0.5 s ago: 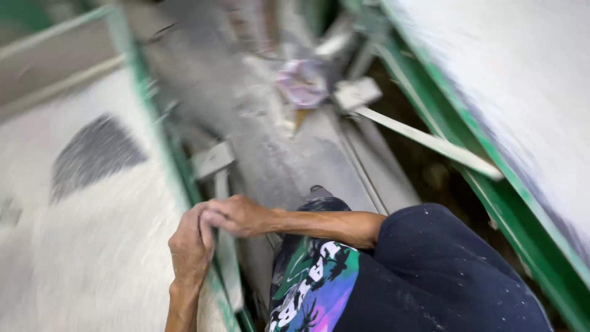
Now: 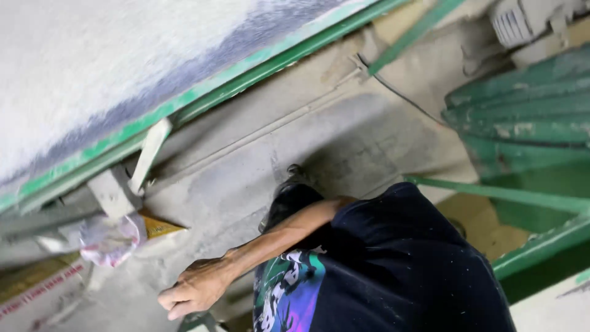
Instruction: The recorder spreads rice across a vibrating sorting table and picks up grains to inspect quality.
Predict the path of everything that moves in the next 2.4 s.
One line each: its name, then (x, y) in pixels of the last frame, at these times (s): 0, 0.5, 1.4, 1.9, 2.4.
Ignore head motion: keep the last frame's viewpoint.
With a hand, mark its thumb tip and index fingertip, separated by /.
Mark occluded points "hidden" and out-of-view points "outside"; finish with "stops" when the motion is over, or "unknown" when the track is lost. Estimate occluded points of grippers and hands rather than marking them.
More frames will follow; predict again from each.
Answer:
right hand: (175, 321)/(183, 306) outside outside/(211, 325) outside outside

